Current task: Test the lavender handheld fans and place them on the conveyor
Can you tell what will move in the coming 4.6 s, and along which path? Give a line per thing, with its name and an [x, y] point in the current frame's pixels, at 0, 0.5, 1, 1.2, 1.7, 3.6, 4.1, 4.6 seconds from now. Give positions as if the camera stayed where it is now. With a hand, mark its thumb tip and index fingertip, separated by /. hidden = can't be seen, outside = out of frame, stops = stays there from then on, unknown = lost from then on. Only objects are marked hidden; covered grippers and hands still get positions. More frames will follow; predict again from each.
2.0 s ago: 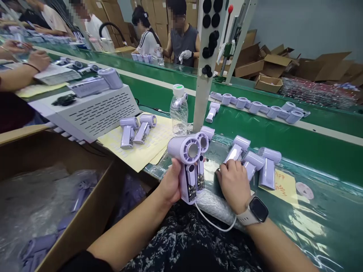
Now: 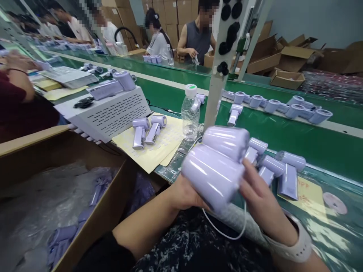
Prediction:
lavender handheld fan: hidden [201, 161] [226, 167] [226, 172] [227, 165] hidden hidden [227, 163]
lavender handheld fan: [226, 144] [254, 173] [258, 177] [263, 182] [259, 180] hidden hidden [350, 125]
lavender handheld fan: [234, 114] [234, 114] [234, 114] [234, 114] [234, 114] [234, 114] [234, 114] [268, 113]
right hand: [232, 174]/[227, 154] [252, 189]/[247, 176] [260, 195]/[252, 179] [263, 198]/[255, 182] [259, 195]/[250, 181] unknown

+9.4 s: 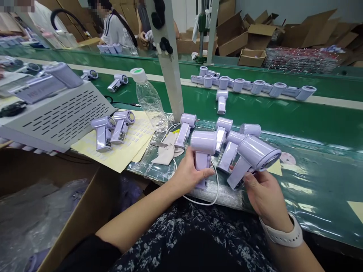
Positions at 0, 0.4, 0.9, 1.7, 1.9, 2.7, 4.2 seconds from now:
lavender handheld fan: [202, 155] [217, 166] [225, 160] [217, 157] [223, 159] [214, 168] hidden
lavender handheld fan: [252, 159] [252, 176] [248, 169] [253, 170] [252, 167] [248, 172] hidden
left hand: [216, 165]/[202, 155] [210, 164]/[209, 156] [211, 163]/[211, 154] [212, 161]/[215, 150] [220, 167]/[216, 152] [219, 167]/[210, 160] [140, 128]/[164, 100]
right hand: [242, 171]/[240, 162] [259, 188]/[236, 169] [246, 180]/[238, 164] [263, 162]/[250, 168] [262, 159]/[249, 151] [253, 161]/[241, 146] unknown

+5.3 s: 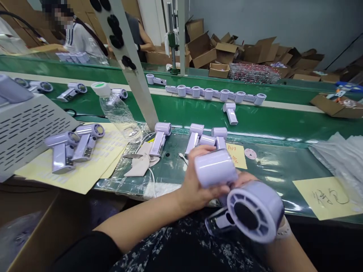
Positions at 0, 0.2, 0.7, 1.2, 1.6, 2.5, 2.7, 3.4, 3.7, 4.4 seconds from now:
lavender handheld fan: [216, 171] [240, 170] [280, 155] [278, 155] [278, 155] hidden hidden hidden hidden hidden
lavender handheld fan: hidden [278, 181] [266, 181] [228, 197] [208, 177] [203, 193] [195, 184] [263, 156] [326, 158] hidden
lavender handheld fan: [159, 138] [159, 138] [159, 138] [159, 138] [159, 138] [159, 138] [159, 138] [159, 138] [159, 138] [153, 133]
lavender handheld fan: [230, 113] [230, 113] [230, 113] [230, 113] [230, 113] [230, 113] [230, 113] [230, 113] [230, 113] [212, 98]
left hand: [228, 198]/[210, 151] [232, 187]/[222, 152] [212, 190]/[215, 168] [210, 195]/[227, 180] [212, 204]/[205, 155] [204, 182]/[210, 178] [187, 158]/[205, 191] [172, 188]/[181, 179] [117, 182]/[127, 174] [164, 134]/[164, 133]

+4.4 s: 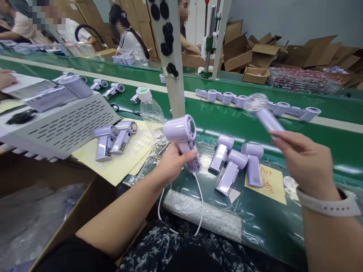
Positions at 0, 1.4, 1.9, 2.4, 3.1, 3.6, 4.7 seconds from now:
lavender handheld fan: [184, 141] [152, 163] [143, 173] [172, 176] [193, 170] [191, 173] [196, 173]
lavender handheld fan: [264, 115] [129, 163] [125, 163] [148, 144] [228, 192] [227, 192] [235, 193]
white charging cable: [190, 235] [181, 255] [180, 247] [190, 235] stops
left hand: [197, 146]/[194, 142] [123, 152]/[166, 165] [105, 176]/[160, 176] [160, 199]/[171, 172] [199, 200]/[200, 183] [198, 203]/[199, 181] [204, 189]/[202, 178]
right hand: [273, 140]/[268, 135] [174, 201]/[174, 215] [185, 189]/[185, 213] [185, 178]/[185, 157] [228, 196]/[222, 183] [227, 196]/[222, 184] [235, 191]/[228, 187]

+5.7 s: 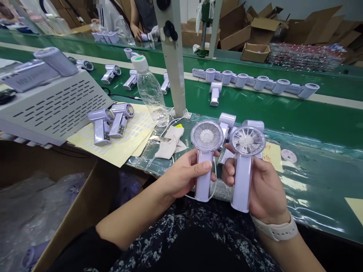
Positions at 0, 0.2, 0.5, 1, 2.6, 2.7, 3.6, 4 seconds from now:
lavender handheld fan: [205, 155] [209, 155] [215, 157] [217, 158] [239, 161] [276, 154] hidden hidden
lavender handheld fan: [244, 161] [248, 165] [255, 165] [243, 161] [256, 193] hidden hidden hidden
lavender handheld fan: [225, 126] [225, 126] [225, 126] [225, 126] [225, 126] [225, 126] [202, 107] [165, 122]
lavender handheld fan: [215, 92] [215, 92] [215, 92] [215, 92] [215, 92] [215, 92] [210, 89] [141, 67]
white charging cable: [194, 198] [194, 198] [194, 198] [194, 198] [194, 198] [194, 198] [194, 198] [206, 186]
left hand: [214, 161]/[217, 155] [205, 150]/[215, 157] [214, 166]/[215, 148] [213, 164]/[204, 157] [268, 198]/[238, 133] [261, 153]/[257, 125] [193, 89]/[206, 105] [156, 131]/[173, 118]
right hand: [248, 151]/[238, 167] [250, 154]/[235, 173] [263, 155]/[250, 153] [242, 154]/[238, 141] [244, 194]/[253, 131] [267, 174]/[286, 138] [221, 114]/[213, 116] [194, 142]/[192, 144]

